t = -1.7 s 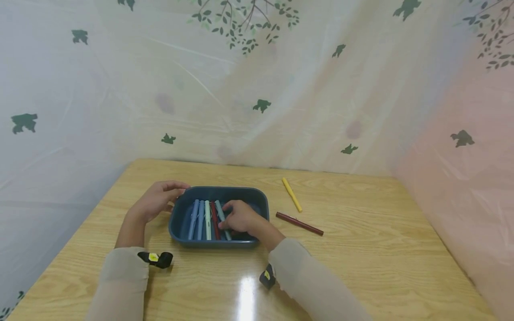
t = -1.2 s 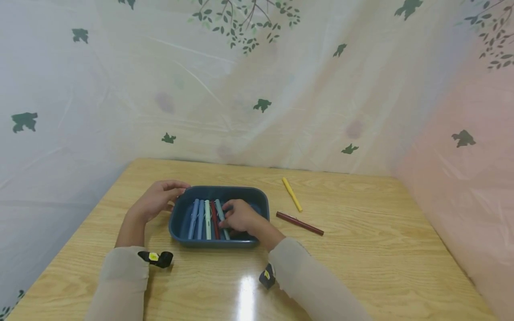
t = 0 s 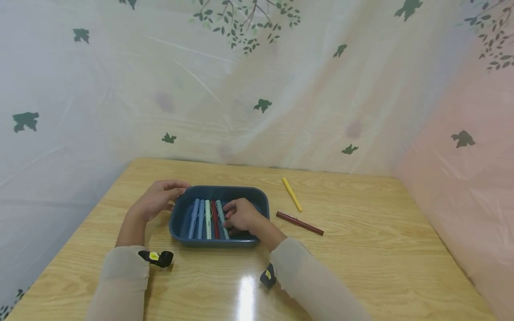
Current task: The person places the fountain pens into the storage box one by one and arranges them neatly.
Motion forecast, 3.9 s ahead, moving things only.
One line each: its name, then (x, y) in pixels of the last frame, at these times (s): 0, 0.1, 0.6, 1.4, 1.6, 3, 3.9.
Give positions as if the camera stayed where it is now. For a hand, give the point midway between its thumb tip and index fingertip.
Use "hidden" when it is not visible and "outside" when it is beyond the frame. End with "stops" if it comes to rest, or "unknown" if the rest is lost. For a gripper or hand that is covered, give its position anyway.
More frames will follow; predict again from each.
right hand: (224, 219) (225, 218) (229, 206) (248, 185) (256, 183) (292, 189) (294, 197)

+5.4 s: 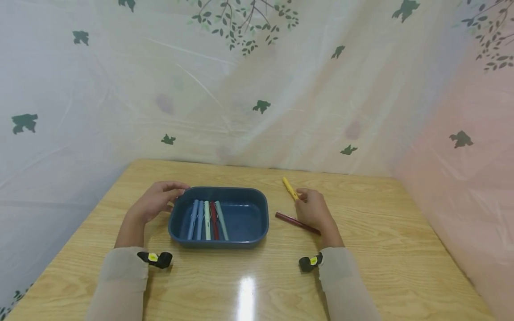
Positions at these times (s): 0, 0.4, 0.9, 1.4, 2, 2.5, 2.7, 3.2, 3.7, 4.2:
yellow fountain pen: (292, 193) (294, 186) (292, 180) (289, 178) (279, 176) (268, 177) (262, 180) (249, 191) (238, 199) (232, 208)
right hand: (298, 194) (298, 188) (296, 184) (291, 182) (281, 179) (270, 180) (263, 183) (251, 192) (240, 202) (234, 211)

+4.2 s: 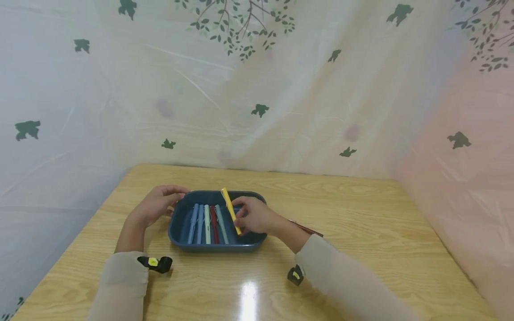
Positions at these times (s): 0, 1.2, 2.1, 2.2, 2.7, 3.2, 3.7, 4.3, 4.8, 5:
yellow fountain pen: (231, 210) (228, 222) stops
right hand: (234, 214) (230, 227) stops

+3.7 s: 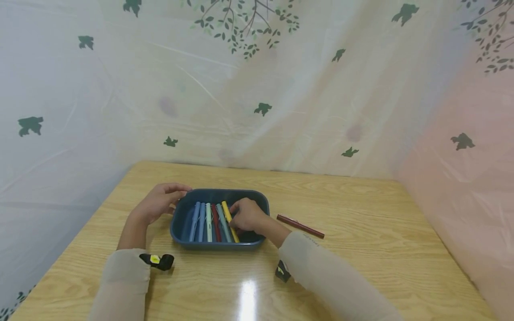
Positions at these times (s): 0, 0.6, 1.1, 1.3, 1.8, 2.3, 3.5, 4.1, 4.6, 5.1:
right hand: (230, 220) (232, 221) (231, 222) (231, 221) (232, 219) (234, 208) (279, 201) (298, 212) (307, 223) (304, 228)

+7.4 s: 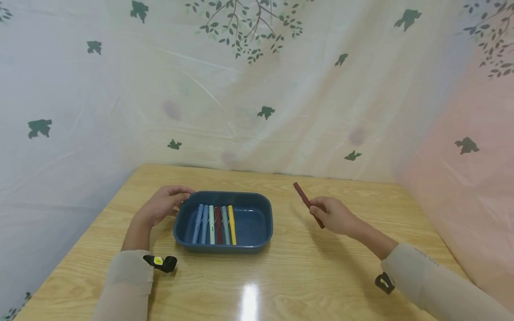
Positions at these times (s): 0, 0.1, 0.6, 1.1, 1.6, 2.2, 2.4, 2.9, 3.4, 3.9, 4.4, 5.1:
dark red fountain pen: (309, 205) (307, 204) (300, 199) (286, 196) (268, 197) (249, 202) (244, 205) (240, 210) (238, 215) (237, 220) (238, 222) (238, 225)
right hand: (310, 208) (308, 207) (301, 202) (286, 200) (269, 201) (249, 206) (246, 208) (241, 213) (239, 217) (238, 222) (238, 226) (239, 227)

